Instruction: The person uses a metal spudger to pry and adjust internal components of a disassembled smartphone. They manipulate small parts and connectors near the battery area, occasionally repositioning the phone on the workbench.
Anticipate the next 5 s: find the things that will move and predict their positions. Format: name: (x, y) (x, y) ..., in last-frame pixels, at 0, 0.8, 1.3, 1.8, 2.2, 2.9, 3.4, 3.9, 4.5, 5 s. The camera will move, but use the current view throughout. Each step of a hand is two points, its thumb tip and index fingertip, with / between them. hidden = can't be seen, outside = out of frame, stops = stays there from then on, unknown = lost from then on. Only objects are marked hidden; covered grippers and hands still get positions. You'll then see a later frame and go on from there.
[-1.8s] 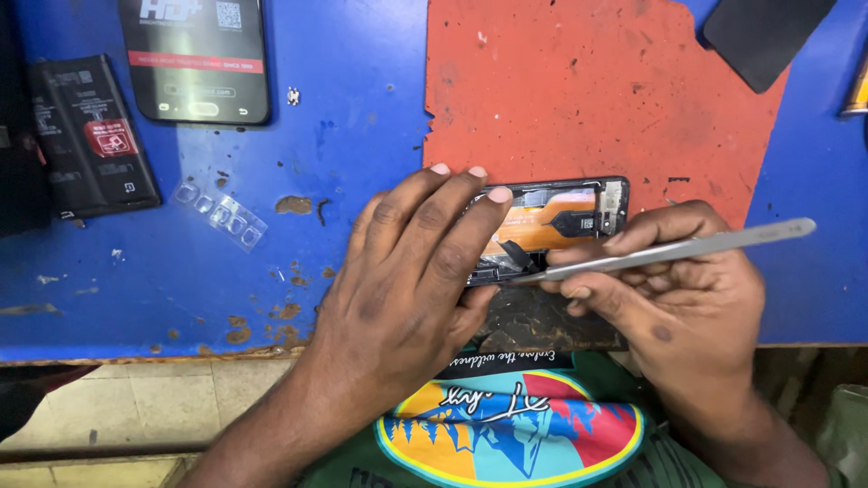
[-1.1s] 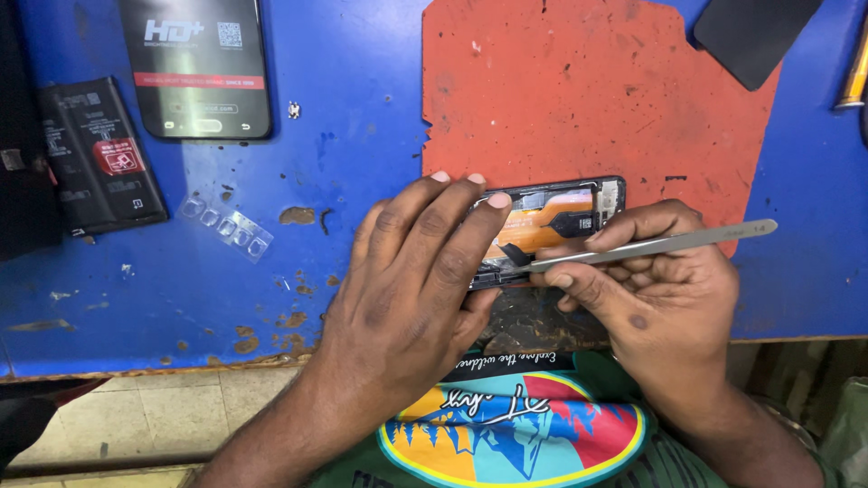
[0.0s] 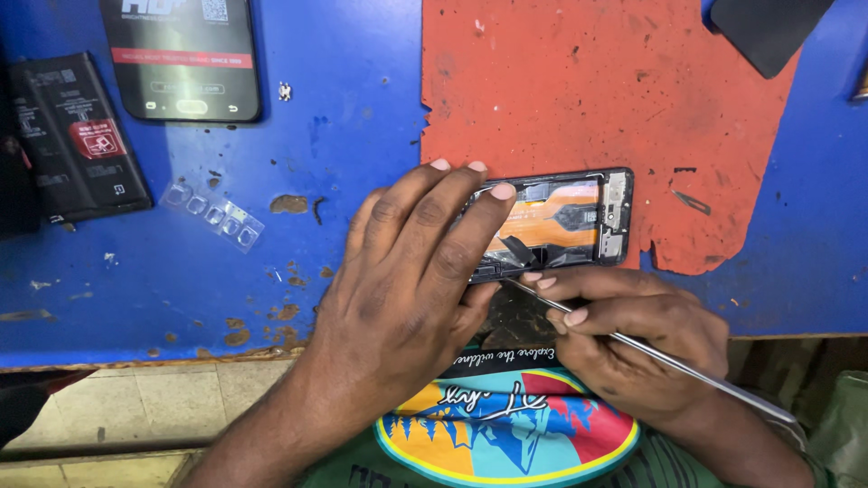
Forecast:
long metal tweezers (pry tool): (651, 352) (655, 343) (639, 359) (653, 349) (647, 356) (650, 341) (659, 337) outside (731, 243) (584, 331)
small black side button: (685, 169) (685, 169) (685, 169) (685, 169) (685, 169) (685, 169) (685, 169) (685, 169) (683, 194) hidden
right hand: (550, 312)/(588, 306) (552, 309)/(588, 300) (540, 320)/(573, 317) (555, 312)/(591, 303) (544, 311)/(582, 311) (553, 305)/(590, 298) (558, 302)/(597, 295) (826, 178)/(811, 172) (688, 192)/(711, 194) (551, 280)/(543, 264)

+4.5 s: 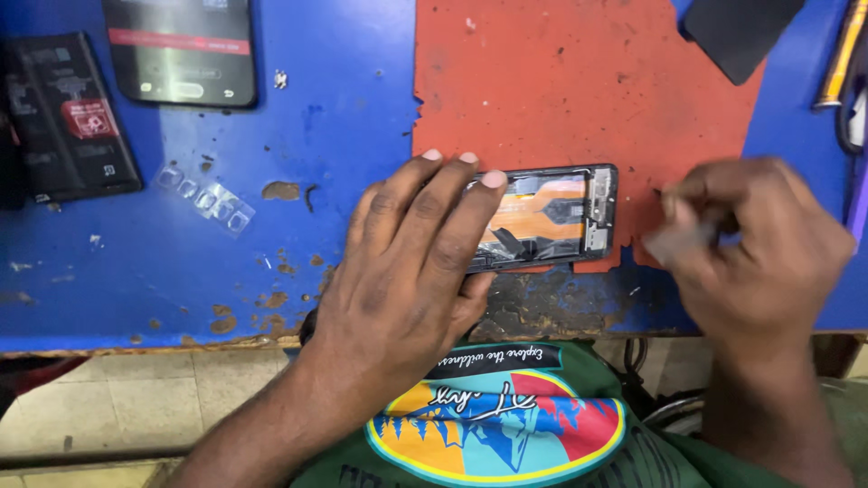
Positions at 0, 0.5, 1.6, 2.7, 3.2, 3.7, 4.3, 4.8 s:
long metal tweezers (pry tool): (705, 240) (568, 321) (538, 334) (577, 335) (542, 338) (569, 281) (570, 261) (569, 257)
right hand: (666, 192)/(686, 193) (536, 274)/(529, 256) (521, 301)/(518, 270) (549, 287)/(537, 260) (528, 314)/(507, 270) (507, 271)/(541, 257) (529, 287)/(545, 246) (533, 280)/(547, 241)

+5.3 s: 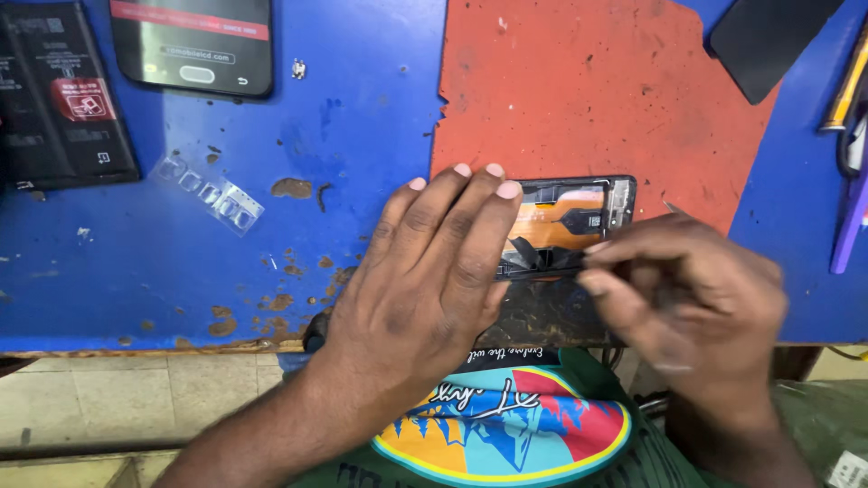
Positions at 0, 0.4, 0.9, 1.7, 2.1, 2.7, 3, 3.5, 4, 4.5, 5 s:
long metal tweezers (pry tool): (667, 319) (572, 262) (577, 259) (576, 258) (572, 259) (679, 276) (751, 288) (644, 346) (643, 353) stops
right hand: (586, 270)/(617, 258) (521, 289)/(555, 250) (530, 288)/(542, 236) (537, 286)/(540, 237) (533, 291)/(536, 233) (564, 258)/(575, 232) outside/(701, 290) (538, 303)/(576, 298) (539, 315)/(574, 310) (538, 325)/(572, 313) (538, 311)/(577, 311)

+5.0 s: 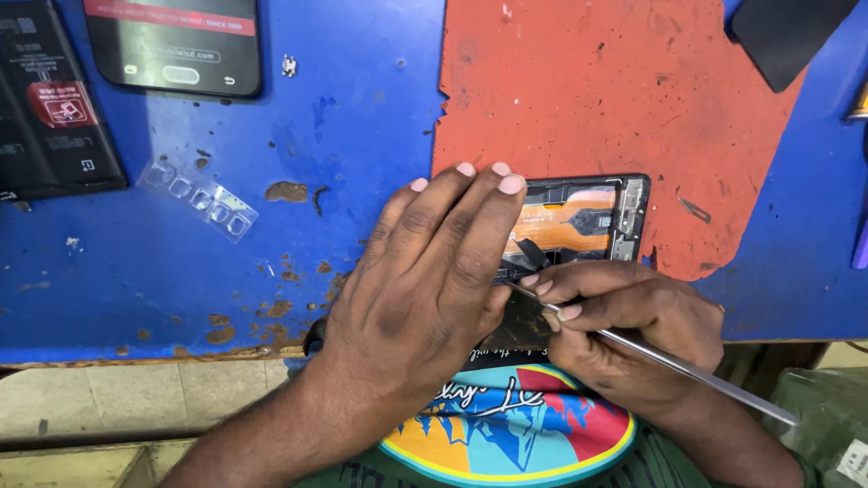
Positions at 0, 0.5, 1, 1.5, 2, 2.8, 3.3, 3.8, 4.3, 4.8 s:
long metal tweezers (pry tool): (651, 354) (651, 355) (707, 344) (670, 342) (667, 344) (671, 334) (657, 332) (642, 330) (656, 327) (651, 326)
opened smartphone with orange flex cable: (536, 229) (536, 229) (536, 229) (537, 229) (537, 228) (530, 226) (531, 210) stops
left hand: (497, 283)/(507, 183) (497, 287)/(505, 184) (495, 283)/(512, 184) (490, 282)/(518, 193) (492, 275)/(520, 195) (487, 300)/(487, 273) (475, 270)/(469, 245) (478, 276)/(476, 249) (484, 282)/(481, 254) (485, 275)/(490, 249)
right hand: (542, 307)/(582, 308) (541, 320)/(569, 312) (604, 296)/(642, 300) (571, 299)/(607, 295) (568, 301)/(602, 295) (573, 300)/(607, 292) (560, 292)/(593, 283) (550, 289)/(582, 282) (561, 292)/(593, 280) (560, 290)/(593, 281)

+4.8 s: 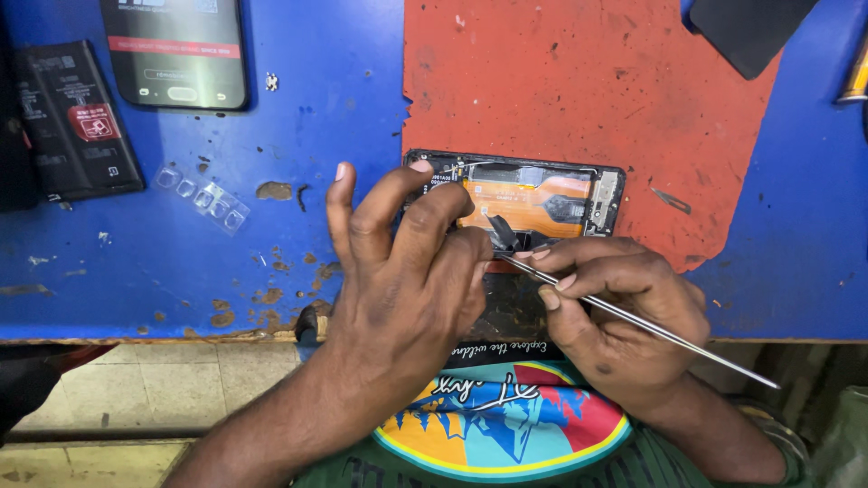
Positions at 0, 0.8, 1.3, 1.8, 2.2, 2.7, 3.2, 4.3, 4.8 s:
long metal tweezers (pry tool): (639, 321) (655, 316) (648, 291) (642, 281) (638, 283) (641, 280) (665, 289) (548, 419) (550, 411)
left hand: (473, 271)/(475, 245) (473, 92)/(467, 76) (415, 260)/(420, 241) (446, 295)/(454, 253) (442, 294)/(454, 252) (442, 297)/(453, 254) (444, 289)/(450, 256) (440, 292)/(436, 301) (433, 299)/(440, 301)
right hand: (548, 286)/(578, 275) (568, 282)/(603, 270) (564, 274)/(607, 253) (557, 274)/(599, 245) (555, 274)/(592, 259) (557, 272)/(597, 261) (577, 277)/(622, 274) (505, 384)/(511, 383) (504, 377)/(513, 383)

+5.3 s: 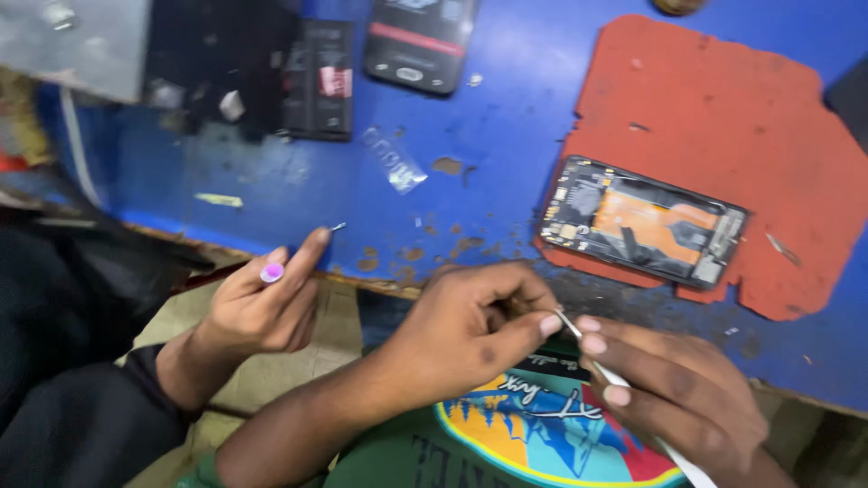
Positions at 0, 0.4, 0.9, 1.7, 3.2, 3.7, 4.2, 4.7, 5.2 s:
long metal tweezers (pry tool): (640, 405) (653, 396) (671, 407) (788, 296) (846, 336) (804, 344) (793, 348) (734, 300) (776, 335)
opened smartphone with orange flex cable: (642, 224) (642, 224) (642, 224) (643, 223) (647, 225) (647, 225) (647, 225) (639, 225) (686, 219)
left hand: (549, 326)/(544, 325) (534, 304)/(525, 300) (490, 226)/(490, 205) (485, 226)/(497, 200) (443, 202)/(458, 182) (298, 235)/(297, 226) (329, 240)/(323, 225) (464, 281)/(459, 268) (508, 256)/(519, 240)
right hand: (586, 385)/(621, 383) (587, 375)/(640, 371) (592, 340)/(649, 359) (709, 270)/(755, 222) outside/(818, 330) (851, 382)/(796, 345) (831, 381)/(771, 337) (661, 287)/(734, 200) (696, 264)/(801, 208)

